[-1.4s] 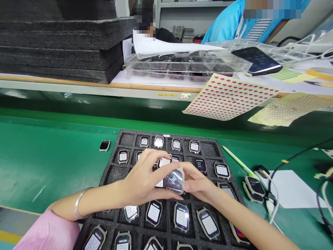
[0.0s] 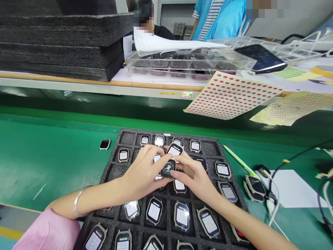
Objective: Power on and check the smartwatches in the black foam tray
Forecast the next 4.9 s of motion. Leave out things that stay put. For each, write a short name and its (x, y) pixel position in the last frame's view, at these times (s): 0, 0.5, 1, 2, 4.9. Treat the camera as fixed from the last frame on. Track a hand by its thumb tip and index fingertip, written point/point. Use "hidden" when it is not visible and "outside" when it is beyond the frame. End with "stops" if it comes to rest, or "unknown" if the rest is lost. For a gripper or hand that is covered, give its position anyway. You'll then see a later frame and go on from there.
silver smartwatch: (168, 168) (169, 170) (161, 162) (163, 151) hidden
silver smartwatch: (175, 151) (176, 152) (180, 151) (194, 152) (204, 161)
left hand: (169, 174)/(174, 156) (169, 175)/(176, 159) (165, 171)/(169, 156) (171, 146)/(171, 133) unknown
right hand: (170, 170)/(165, 158) (168, 167)/(165, 164) (182, 151)/(176, 140) (200, 144)/(187, 134) (205, 169)/(201, 137)

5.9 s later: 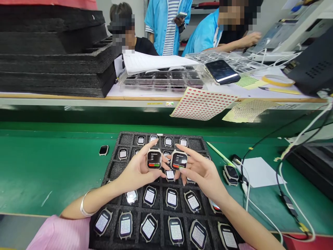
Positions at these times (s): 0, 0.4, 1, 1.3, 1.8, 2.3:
silver smartwatch: (154, 159) (153, 161) (153, 161) (147, 154) (126, 139) hidden
silver smartwatch: (180, 160) (182, 165) (178, 166) (192, 145) (198, 144) hidden
left hand: (165, 170)/(160, 138) (162, 166)/(163, 143) (164, 170)/(160, 141) (154, 163)/(148, 136) (129, 143)/(130, 135) (148, 144)/(146, 137)
right hand: (180, 167)/(176, 144) (181, 160)/(175, 150) (176, 177)/(172, 150) (189, 153)/(186, 141) (192, 146)/(190, 140) (184, 141)/(186, 136)

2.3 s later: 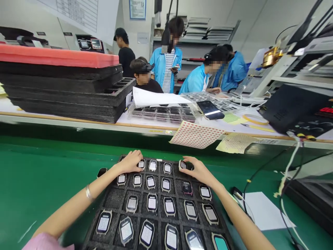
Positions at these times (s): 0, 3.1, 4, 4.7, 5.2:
silver smartwatch: (140, 165) hidden (137, 180) (155, 179) (154, 181)
silver smartwatch: (184, 165) hidden (179, 177) (177, 185) (178, 187)

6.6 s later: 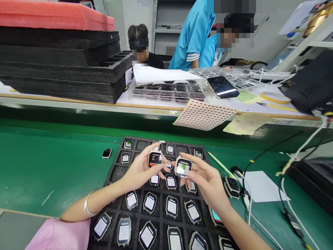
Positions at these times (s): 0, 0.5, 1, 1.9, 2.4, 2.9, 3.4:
silver smartwatch: (155, 159) (152, 160) (154, 159) (146, 143) hidden hidden hidden
silver smartwatch: (183, 167) (181, 169) (180, 167) (183, 148) hidden hidden hidden
silver smartwatch: (156, 145) (156, 145) (156, 145) (156, 145) (155, 145) (142, 137) (151, 153)
silver smartwatch: (170, 149) (170, 149) (170, 149) (170, 149) (173, 151) (177, 154) (186, 160)
left hand: (164, 165)/(162, 142) (162, 160)/(163, 150) (165, 167)/(162, 143) (149, 145)/(148, 140) (158, 146)/(159, 140) (154, 143)/(157, 129) (157, 163)/(158, 143)
right hand: (185, 169)/(180, 153) (185, 167)/(179, 156) (180, 179)/(178, 153) (174, 149)/(173, 144) unknown

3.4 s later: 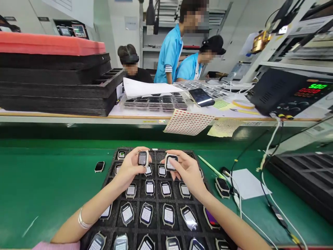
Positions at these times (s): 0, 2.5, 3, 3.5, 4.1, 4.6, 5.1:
silver smartwatch: (143, 159) hidden hidden (133, 156) (149, 166) stops
silver smartwatch: (171, 162) hidden hidden (170, 165) (171, 169) (172, 171) (170, 176)

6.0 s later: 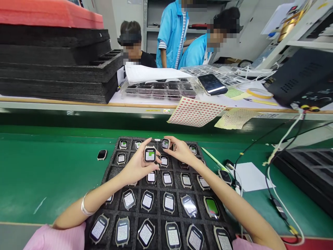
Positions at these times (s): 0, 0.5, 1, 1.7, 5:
silver smartwatch: (150, 154) (151, 146) stops
silver smartwatch: (121, 159) (121, 158) (121, 158) (140, 142) hidden
silver smartwatch: (200, 164) (200, 164) (200, 164) (176, 148) hidden
left hand: (160, 165)/(153, 138) (154, 150)/(155, 143) (122, 161)/(125, 155) (141, 150)/(140, 137) unknown
right hand: (165, 149)/(162, 139) (178, 152)/(176, 146) (199, 168)/(195, 162) (171, 157)/(171, 140) unknown

